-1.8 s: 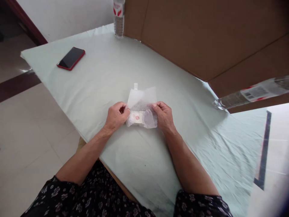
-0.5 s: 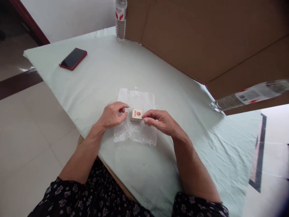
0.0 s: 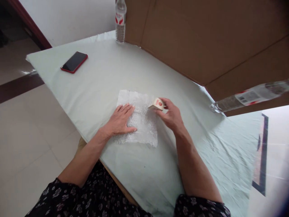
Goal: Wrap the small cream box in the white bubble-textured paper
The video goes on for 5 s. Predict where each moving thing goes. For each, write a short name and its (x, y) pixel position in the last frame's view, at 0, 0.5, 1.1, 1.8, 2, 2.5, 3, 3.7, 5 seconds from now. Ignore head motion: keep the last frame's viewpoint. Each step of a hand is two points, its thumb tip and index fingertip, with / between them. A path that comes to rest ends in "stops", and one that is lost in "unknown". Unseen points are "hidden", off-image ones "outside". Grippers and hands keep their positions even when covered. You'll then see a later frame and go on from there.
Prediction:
small cream box with red logo: (157, 104) (172, 106) (172, 106) (152, 107) (133, 117) (135, 116) (134, 117) (136, 115) (134, 124)
white bubble wrap sheet: (137, 118) (136, 116) (136, 116) (136, 116) (136, 116) (136, 116) (136, 116) (137, 106) (138, 115)
left hand: (136, 129)/(135, 108) (136, 130)/(135, 108) (131, 131)/(132, 114) (131, 134)/(129, 110) (131, 134)/(129, 109) (130, 135)/(130, 111) (121, 138)/(128, 132) (133, 117)/(133, 118) (133, 121)/(132, 123)
right hand: (154, 110)/(155, 100) (149, 118)/(149, 103) (137, 133)/(135, 112) (151, 113)/(152, 102) (135, 123)/(132, 111) (136, 123)/(134, 109) (139, 139)/(138, 138) (140, 115)/(140, 117) (146, 117)/(145, 118)

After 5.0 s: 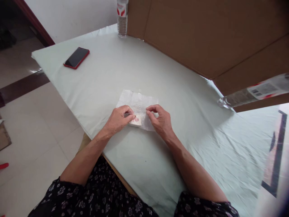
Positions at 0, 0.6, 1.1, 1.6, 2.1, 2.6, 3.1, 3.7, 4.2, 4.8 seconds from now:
white bubble wrap sheet: (138, 108) (138, 108) (136, 109) (138, 108) (143, 107) (144, 108) (144, 112) (143, 110) (142, 109) (137, 106)
left hand: (134, 115)/(133, 118) (125, 116)/(125, 109) (115, 118)/(110, 110) (124, 116)/(120, 117) (129, 115)/(125, 117) (126, 123)/(136, 123) (132, 122)/(137, 122) (131, 122)/(136, 123) (131, 123)/(136, 125) (131, 124)/(136, 121)
right hand: (147, 112)/(146, 113) (133, 125)/(128, 122) (132, 122)/(128, 120) (132, 121)/(128, 120) (131, 124)/(127, 115) (141, 123)/(133, 115) (158, 122)/(159, 117) (146, 116)/(158, 104) (142, 113)/(152, 100) (140, 121)/(144, 103)

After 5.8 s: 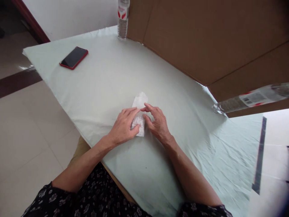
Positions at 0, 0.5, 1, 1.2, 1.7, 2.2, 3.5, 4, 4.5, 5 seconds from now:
white bubble wrap sheet: (140, 113) (139, 114) (138, 113) (140, 116) (138, 129) (136, 128) (135, 118) stops
left hand: (137, 124)/(142, 111) (137, 124)/(143, 120) (137, 124)/(143, 120) (136, 123)/(138, 118) (134, 125)/(137, 118) (130, 128)/(138, 117) (136, 123)/(133, 104) (135, 123)/(133, 103) (134, 123)/(134, 105) (132, 122)/(130, 106)
right hand: (145, 115)/(142, 104) (144, 104)/(147, 100) (138, 101)/(144, 104) (140, 103)/(143, 107) (141, 130)/(135, 129) (140, 130)/(132, 126) (136, 123)/(135, 115) (134, 124)/(139, 108) (134, 123)/(139, 111) (135, 121)/(138, 111)

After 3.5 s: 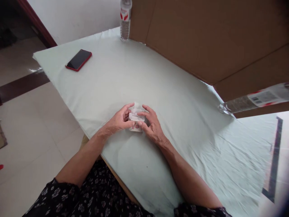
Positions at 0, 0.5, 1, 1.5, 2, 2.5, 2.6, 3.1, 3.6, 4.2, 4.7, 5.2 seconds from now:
small cream box with red logo: (136, 125) (135, 125) (134, 127) (134, 126) (134, 123) (134, 124) (133, 124) (133, 123) (137, 118) (136, 118) (135, 121) (136, 123)
white bubble wrap sheet: (136, 118) (136, 119) (135, 120) (135, 119) (134, 122) (134, 125) (133, 124) (133, 123) (136, 117) (137, 118) stops
left hand: (137, 123)/(135, 104) (137, 122)/(134, 103) (136, 122)/(136, 105) (133, 121)/(132, 105) (133, 120)/(129, 117) (132, 117)/(130, 118) (130, 117)/(130, 118) (127, 115)/(126, 114) (129, 116)/(129, 110) (130, 118)/(132, 113) (136, 120)/(132, 104) (135, 120)/(137, 109)
right hand: (138, 122)/(137, 114) (136, 123)/(141, 108) (136, 122)/(141, 111) (136, 121)/(140, 111) (135, 108)/(137, 100) (137, 118)/(133, 112) (137, 121)/(132, 117) (139, 125)/(143, 106) (134, 126)/(141, 104) (138, 118)/(138, 114) (142, 109)/(140, 111) (151, 86)/(150, 91)

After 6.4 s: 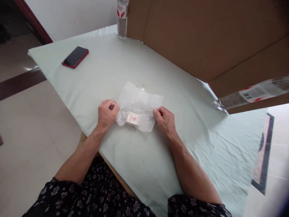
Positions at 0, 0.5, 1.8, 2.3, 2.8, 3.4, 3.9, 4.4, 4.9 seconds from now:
small cream box with red logo: (132, 119) (132, 119) (132, 119) (132, 119) (147, 115) (136, 117) (137, 117) (138, 116) (136, 120)
white bubble wrap sheet: (139, 108) (136, 110) (135, 118) (136, 116) (136, 116) (136, 116) (137, 113) (139, 106) (136, 108)
left hand: (118, 106)/(116, 110) (124, 110)/(126, 103) (123, 132)/(126, 123) (125, 130)/(126, 120) (127, 130)/(127, 120) (124, 138)/(128, 124) (127, 123)/(129, 125) (133, 116)/(132, 115) (133, 116)/(130, 118)
right hand: (155, 110)/(156, 116) (143, 118)/(142, 112) (141, 123)/(140, 112) (163, 118)/(167, 109) (148, 120)/(150, 108) (138, 122)/(136, 111) (141, 125)/(140, 110) (141, 115)/(144, 119) (140, 118)/(143, 121)

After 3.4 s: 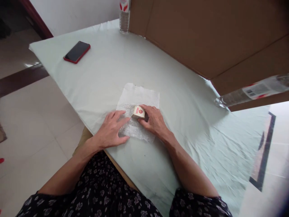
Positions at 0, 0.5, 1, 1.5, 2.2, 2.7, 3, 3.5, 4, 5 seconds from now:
small cream box with red logo: (139, 113) (140, 113) (141, 112) (138, 115) (134, 117) hidden hidden hidden hidden (142, 118)
white bubble wrap sheet: (138, 112) (140, 109) (141, 102) (139, 104) (139, 103) (137, 103) (138, 105) (141, 103) (145, 103) (145, 107)
left hand: (126, 133)/(130, 119) (129, 118)/(131, 120) (136, 111)/(135, 111) (136, 112)/(132, 114) (135, 112)/(132, 113) (121, 109)/(117, 104) (122, 111)/(115, 107) (128, 110)/(122, 112) (136, 115)/(138, 116) (136, 117)/(139, 117)
right hand: (141, 118)/(138, 107) (144, 120)/(143, 105) (144, 111)/(146, 115) (142, 113)/(146, 117) (138, 119)/(136, 118) (134, 117)/(132, 115) (135, 117)/(132, 115) (135, 117)/(133, 116) (142, 120)/(137, 118) (147, 115)/(157, 103)

